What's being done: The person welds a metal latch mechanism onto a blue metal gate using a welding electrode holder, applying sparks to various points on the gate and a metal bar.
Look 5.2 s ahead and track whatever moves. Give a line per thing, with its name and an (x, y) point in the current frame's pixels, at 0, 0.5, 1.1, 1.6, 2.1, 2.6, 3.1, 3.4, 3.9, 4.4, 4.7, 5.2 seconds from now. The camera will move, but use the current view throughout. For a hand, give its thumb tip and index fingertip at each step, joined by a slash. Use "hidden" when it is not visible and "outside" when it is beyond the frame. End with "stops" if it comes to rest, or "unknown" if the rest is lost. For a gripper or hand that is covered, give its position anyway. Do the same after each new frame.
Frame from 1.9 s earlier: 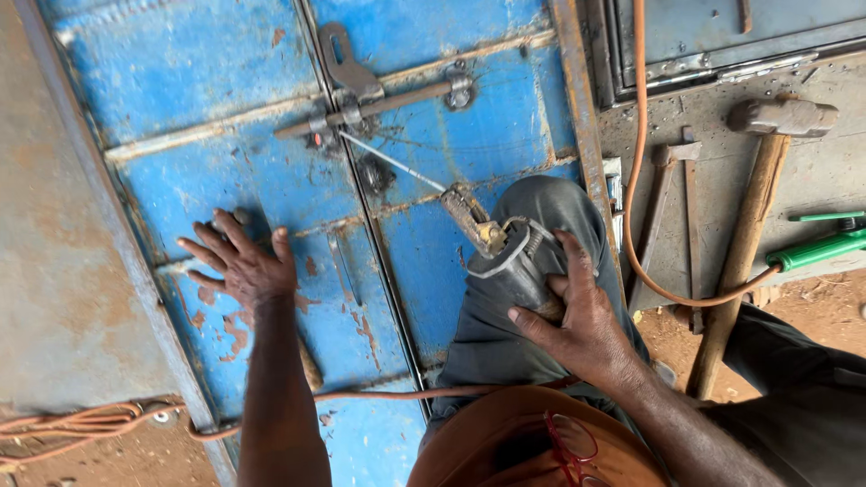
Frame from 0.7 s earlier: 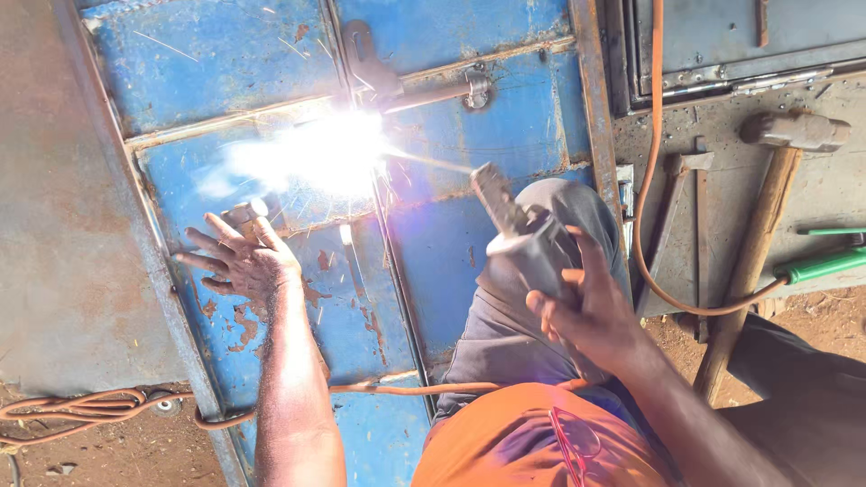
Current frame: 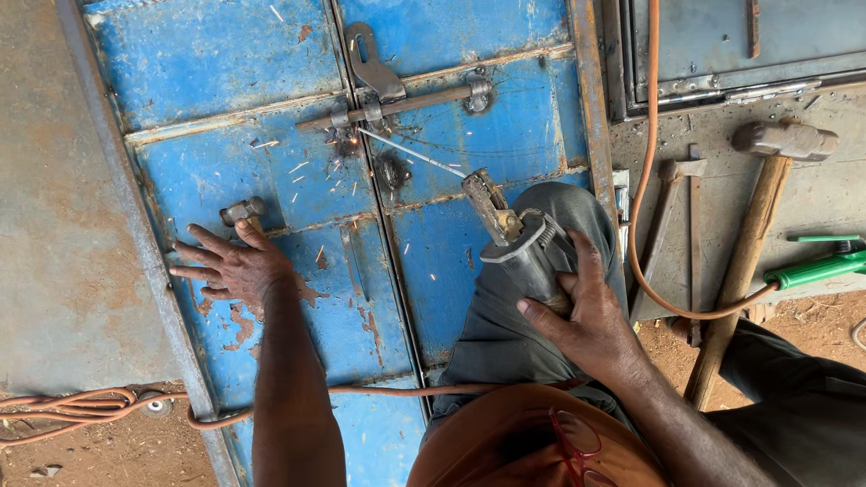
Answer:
black welding electrode holder with rod: (528, 260) (519, 254) (546, 256) (527, 238) (515, 241) (510, 237) (513, 230) (516, 229) (523, 217) (425, 204) (401, 198) (381, 211)
left hand: (239, 217)/(192, 226) (240, 219)/(192, 228) (225, 220)/(182, 237) (276, 219)/(227, 212) (276, 217)/(227, 214) (275, 219)/(228, 215) (276, 218)/(230, 214) (277, 218)/(231, 214) (276, 215)/(229, 211) (298, 211)/(251, 206) (307, 211)/(258, 206) (311, 208)/(262, 202)
right hand: (528, 300)/(576, 225) (519, 296)/(569, 223) (542, 308)/(582, 232) (526, 279)/(572, 193) (514, 279)/(567, 191) (512, 275)/(566, 194) (516, 265)/(568, 190) (517, 264)/(567, 189) (521, 268)/(562, 178) (457, 279)/(469, 99) (425, 257)/(420, 86) (397, 271)/(401, 100)

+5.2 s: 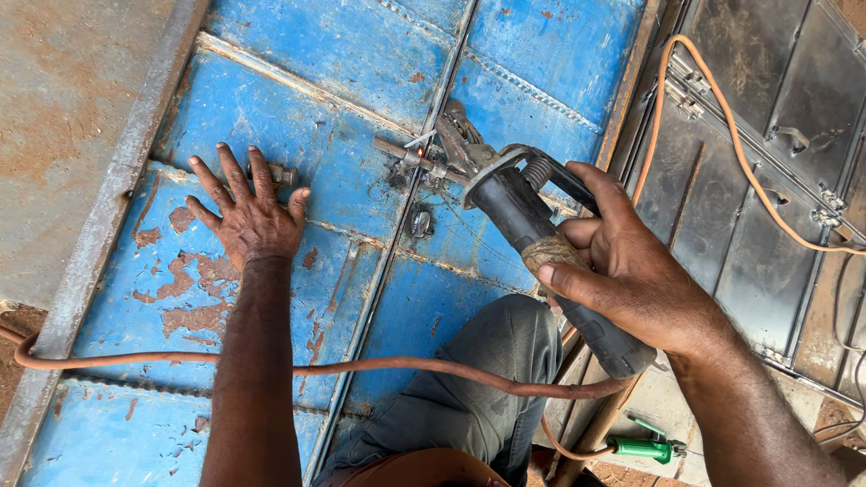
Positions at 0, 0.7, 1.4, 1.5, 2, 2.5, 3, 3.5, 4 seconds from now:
black welding electrode holder with rod: (526, 223) (519, 218) (521, 211) (520, 211) (529, 207) (522, 208) (519, 206) (518, 204) (524, 197)
right hand: (546, 268)/(581, 168) (534, 261)/(567, 160) (538, 255)/(574, 155) (539, 253)/(578, 154) (546, 253)/(592, 152) (538, 252)/(568, 156) (536, 248)/(569, 154) (533, 245)/(567, 150) (540, 242)/(584, 144)

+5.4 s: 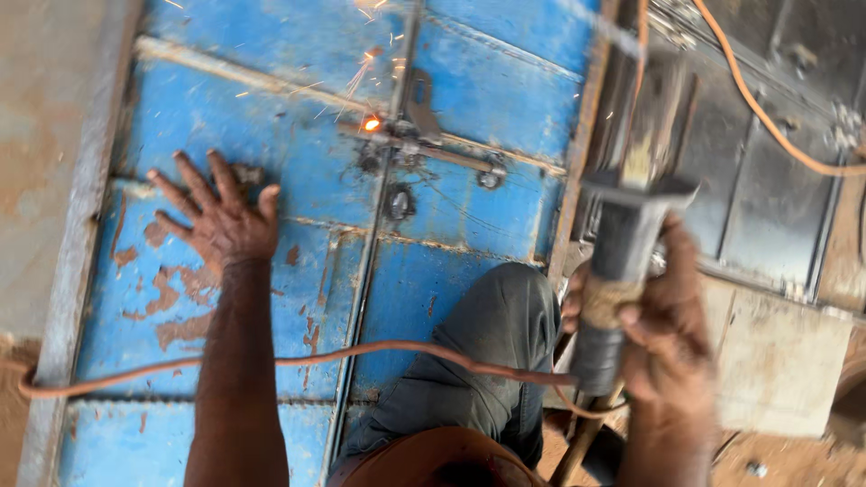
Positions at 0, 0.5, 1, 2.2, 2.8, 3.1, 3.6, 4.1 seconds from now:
black welding electrode holder with rod: (624, 243) (635, 384) (634, 413) (527, 334) (506, 315) (505, 312) (510, 310) (513, 302)
metal sliding bolt latch with hasp: (426, 141) (426, 141) (421, 147) (404, 166) stops
left hand: (278, 178)/(212, 148) (251, 165)/(188, 128) (380, 107)/(400, 101) (216, 183)/(159, 130) (226, 189)/(176, 150) (225, 190)/(175, 151) (224, 190)/(175, 152) (221, 183)/(164, 140)
right hand: (609, 310)/(651, 201) (637, 407)/(614, 374) (632, 433)/(616, 389) (527, 371)/(554, 311) (519, 329)/(527, 299) (517, 326)/(522, 293) (521, 325)/(524, 295) (533, 321)/(532, 291)

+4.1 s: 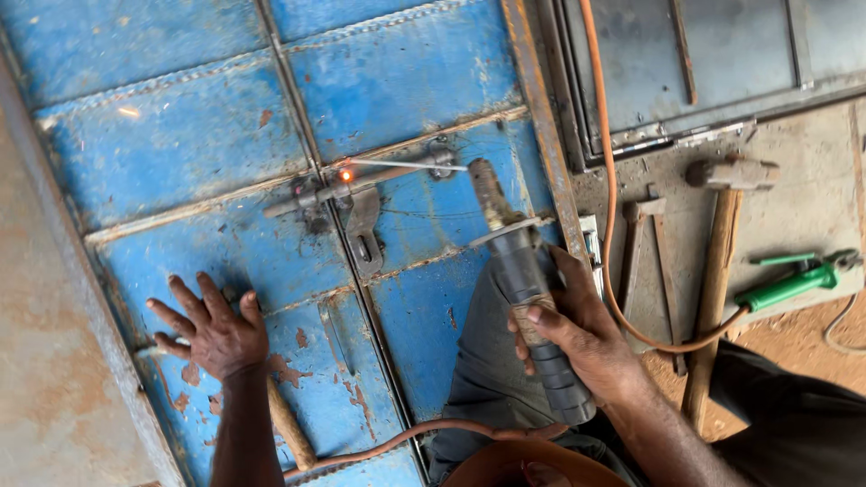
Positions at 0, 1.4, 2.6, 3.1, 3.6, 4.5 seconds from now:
black welding electrode holder with rod: (522, 281) (504, 258) (404, 257) (400, 253) (395, 255) (389, 254)
left hand: (248, 287)/(201, 273) (263, 279)/(219, 270) (297, 265)/(255, 254) stops
right hand: (536, 306)/(552, 247) (530, 330)/(560, 192) (436, 315)/(425, 159) (437, 307)/(419, 157) (429, 314)/(418, 159) (421, 314)/(402, 156)

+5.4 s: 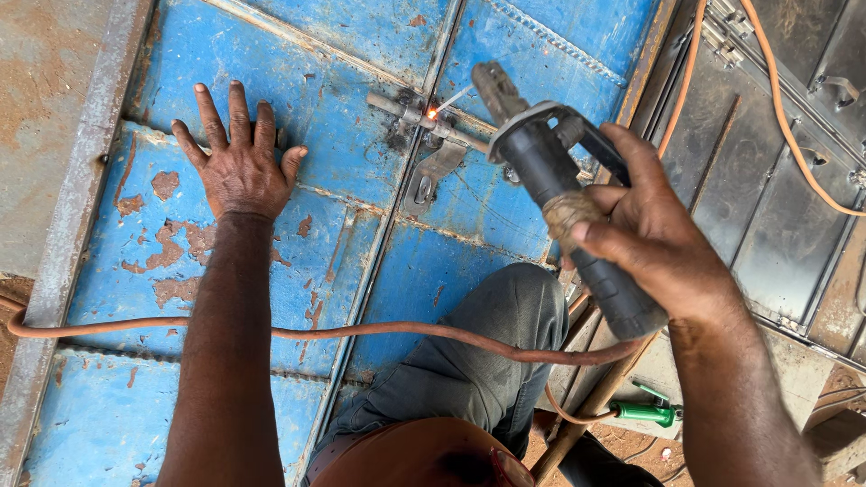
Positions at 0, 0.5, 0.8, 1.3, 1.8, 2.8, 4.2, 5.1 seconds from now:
black welding electrode holder with rod: (549, 177) (610, 221) (573, 265) (527, 278) (506, 277) (529, 270) (510, 266) (508, 267)
left hand: (307, 144)/(265, 107) (302, 142)/(262, 106) (300, 143)/(260, 101) (295, 135)/(251, 96) (295, 137)/(248, 100) (282, 142)/(238, 104) stops
right hand: (578, 226)/(612, 129) (640, 253)/(597, 214) (609, 292)/(562, 267) (516, 314)/(580, 265) (499, 307)/(555, 264) (528, 294)/(558, 259) (508, 292)/(542, 258) (512, 292)/(542, 259)

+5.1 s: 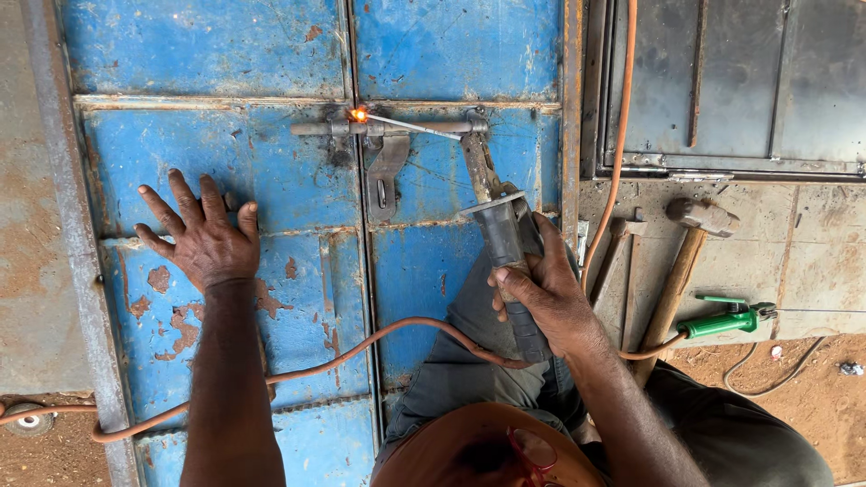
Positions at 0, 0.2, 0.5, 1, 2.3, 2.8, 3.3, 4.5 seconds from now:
black welding electrode holder with rod: (501, 238) (500, 236) (499, 231) (499, 231) (492, 232) (488, 234) (571, 250) (615, 335)
metal sliding bolt latch with hasp: (394, 138) (394, 138) (394, 138) (394, 138) (394, 138) (394, 138) (394, 138) (448, 146)
left hand: (252, 198)/(207, 179) (251, 199)/(206, 179) (252, 199)/(206, 179) (251, 199)/(206, 179) (248, 199)/(203, 178) (248, 201)/(203, 181) (239, 201)/(193, 184) (375, 162)/(351, 143)
right hand: (505, 267)/(541, 214) (504, 266)/(540, 215) (501, 265)/(536, 209) (501, 263)/(536, 209) (491, 265)/(532, 205) (490, 266)/(531, 206) (566, 285)/(597, 226) (606, 364)/(619, 311)

